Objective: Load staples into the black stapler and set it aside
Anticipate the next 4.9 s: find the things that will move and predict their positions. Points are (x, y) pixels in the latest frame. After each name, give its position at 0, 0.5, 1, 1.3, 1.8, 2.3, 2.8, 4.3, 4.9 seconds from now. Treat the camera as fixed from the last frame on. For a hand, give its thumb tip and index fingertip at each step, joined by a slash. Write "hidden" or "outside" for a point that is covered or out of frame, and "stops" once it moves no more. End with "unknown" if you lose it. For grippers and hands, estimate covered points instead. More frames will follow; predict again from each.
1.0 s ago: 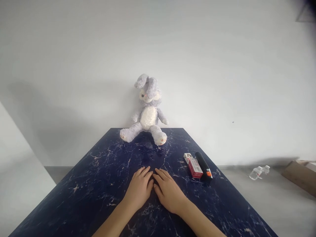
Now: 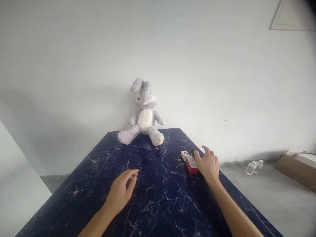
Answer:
black stapler with orange button: (195, 155) (181, 161) (139, 170) (119, 175) (102, 174) (100, 175) (100, 175) (94, 179) (90, 181)
red and white staple box: (192, 162) (183, 165) (145, 174) (124, 176) (105, 171) (99, 173) (100, 170) (91, 174) (91, 173)
red and white staple box: (192, 169) (184, 172) (145, 183) hidden hidden hidden hidden (99, 174) (99, 174)
red and white staple box: (192, 172) (184, 175) (145, 186) hidden hidden hidden hidden hidden hidden
small white box with black picture: (185, 155) (175, 158) (142, 163) (125, 164) (115, 162) (112, 165) stops
left hand: (136, 178)/(141, 172) (136, 179)/(141, 170) (131, 176)/(135, 170) (129, 180)/(128, 166) (111, 186)/(112, 163) (104, 186)/(108, 165) (98, 172)/(101, 164) (100, 178)/(103, 166) (100, 178)/(102, 165)
right hand: (195, 151)/(198, 148) (185, 157)/(186, 162) (149, 158)/(151, 165) (134, 161)/(136, 168) (131, 162)/(131, 156) (126, 172)/(122, 165) (124, 171)/(123, 169) (127, 173)/(122, 169) (128, 170)/(123, 172)

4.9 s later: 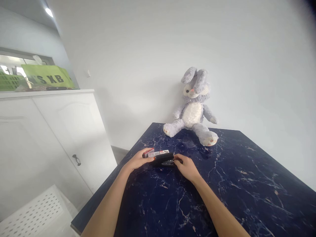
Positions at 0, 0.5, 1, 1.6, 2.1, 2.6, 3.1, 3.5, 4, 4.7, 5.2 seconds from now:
red and white staple box: (148, 152) (147, 152) (145, 142) (166, 156) (175, 165) (176, 178) (180, 175) (175, 165) (174, 164) (178, 160) (182, 163)
left hand: (154, 158)/(153, 148) (149, 151)/(148, 152) (144, 144)/(145, 140) (160, 154)/(163, 150) (169, 166)/(171, 160) (177, 177)/(175, 171) (178, 172)/(174, 171) (172, 163)/(169, 165) (172, 163)/(172, 163) (171, 161)/(173, 162) (174, 163)/(174, 160)
right hand: (177, 161)/(172, 160) (184, 161)/(178, 162) (184, 166)/(174, 162) (184, 165)/(176, 163) (191, 157)/(188, 156) (182, 170)/(179, 167) (186, 166)/(182, 164) (185, 168)/(182, 164) (185, 166)/(182, 162) (190, 161)/(189, 159) (190, 163)/(191, 164)

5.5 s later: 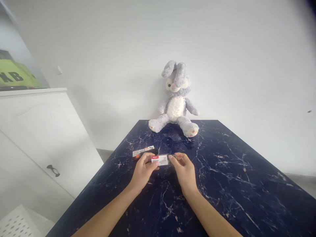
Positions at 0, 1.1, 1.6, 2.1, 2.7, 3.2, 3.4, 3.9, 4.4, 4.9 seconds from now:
black stapler with orange button: (149, 153) (149, 153) (149, 153) (149, 153) (149, 153) (143, 158) (144, 158) (147, 160) (149, 168) (148, 171)
red and white staple box: (160, 160) (146, 175) (146, 175) (146, 175) (150, 179) stops
red and white staple box: (139, 152) (139, 152) (136, 150) (139, 193) stops
red and white staple box: hidden hidden hidden (132, 157) (126, 175) (116, 196) stops
left hand: (158, 161)/(156, 156) (153, 160)/(154, 163) (135, 153)/(136, 147) (135, 157)/(139, 149) (129, 160)/(134, 158) (140, 161)/(142, 152) (143, 164)/(144, 157) (145, 159)/(146, 152) (149, 163)/(153, 157) (152, 166)/(157, 159)
right hand: (172, 156)/(173, 154) (162, 165)/(157, 164) (161, 168)/(157, 172) (159, 171)/(154, 167) (156, 183)/(154, 181) (164, 163)/(162, 159) (164, 161)/(166, 148) (162, 166)/(163, 148) (160, 172)/(154, 160) (162, 169)/(163, 167)

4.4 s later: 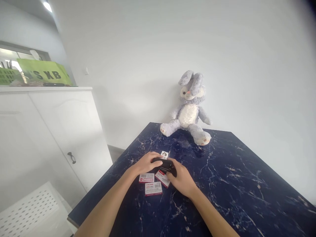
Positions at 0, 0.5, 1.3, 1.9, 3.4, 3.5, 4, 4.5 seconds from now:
black stapler with orange button: (164, 165) (163, 168) (169, 176) (184, 178) (191, 174) (195, 175) stops
red and white staple box: (153, 188) (153, 188) (153, 188) (153, 188) (153, 188) (153, 188) (160, 217) (195, 182)
left hand: (163, 162)/(165, 158) (166, 165)/(169, 160) (166, 171)/(169, 165) (176, 181)/(178, 172) (173, 168)/(176, 167) (172, 166)/(175, 165) (171, 164)/(175, 164) (185, 185)/(187, 168)
right hand: (171, 172)/(166, 160) (175, 169)/(176, 168) (181, 181)/(177, 180) (197, 184)/(196, 184) (209, 186)/(209, 190) (193, 196)/(186, 191) (166, 232)/(160, 216) (202, 175)/(193, 174)

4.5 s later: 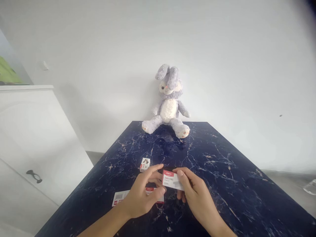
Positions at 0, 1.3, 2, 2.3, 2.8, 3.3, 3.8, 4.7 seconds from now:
red and white staple box: (173, 180) (161, 168) (163, 169) (162, 169) (164, 173) (165, 176) (159, 177) (164, 213)
strip of metal staples: hidden hidden (191, 162) (187, 168) (180, 178) (177, 181) (171, 192) (185, 175)
left hand: (163, 187)/(164, 167) (157, 168)/(157, 171) (162, 176)/(161, 171) (161, 174)/(159, 169) (165, 182)/(164, 169) (165, 184)/(167, 169) (163, 182)/(161, 163) (156, 174)/(160, 166)
right hand: (179, 172)/(171, 172) (176, 174)/(174, 174) (196, 161)/(192, 159) (186, 171)/(180, 163) (182, 172)/(175, 165) (179, 175)/(171, 165) (174, 183)/(167, 170) (186, 174)/(185, 173)

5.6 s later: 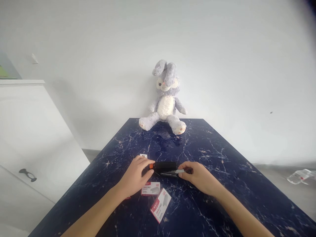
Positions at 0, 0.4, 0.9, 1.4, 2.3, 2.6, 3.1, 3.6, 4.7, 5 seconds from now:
black stapler with orange button: (164, 169) (163, 168) (160, 167) (166, 170) (166, 170) (166, 170) (169, 177) (169, 177) (170, 178) (172, 178)
red and white staple box: (151, 189) (151, 189) (151, 189) (154, 196) (161, 204) (164, 198) (166, 198) (164, 196) stops
red and white staple box: (160, 205) (160, 205) (160, 205) (160, 205) (165, 192) (163, 187) (162, 187) (160, 194) stops
red and white staple box: (127, 197) (127, 197) (127, 197) (127, 197) (127, 197) (127, 197) (127, 197) hidden (150, 174) (162, 183)
left hand: (153, 170)/(156, 163) (153, 174)/(156, 161) (153, 175)/(156, 159) (157, 190)/(164, 173) (165, 200)/(169, 169) (151, 185)/(157, 160) (166, 203)/(166, 165) (160, 202)/(161, 163) (151, 188)/(155, 162) (162, 199)/(164, 166)
right hand: (181, 172)/(179, 171) (190, 171)/(188, 162) (175, 185)/(176, 156) (180, 166)/(180, 157) (173, 207)/(169, 201) (171, 194)/(165, 188) (177, 168)/(177, 169) (175, 169)/(179, 178) stops

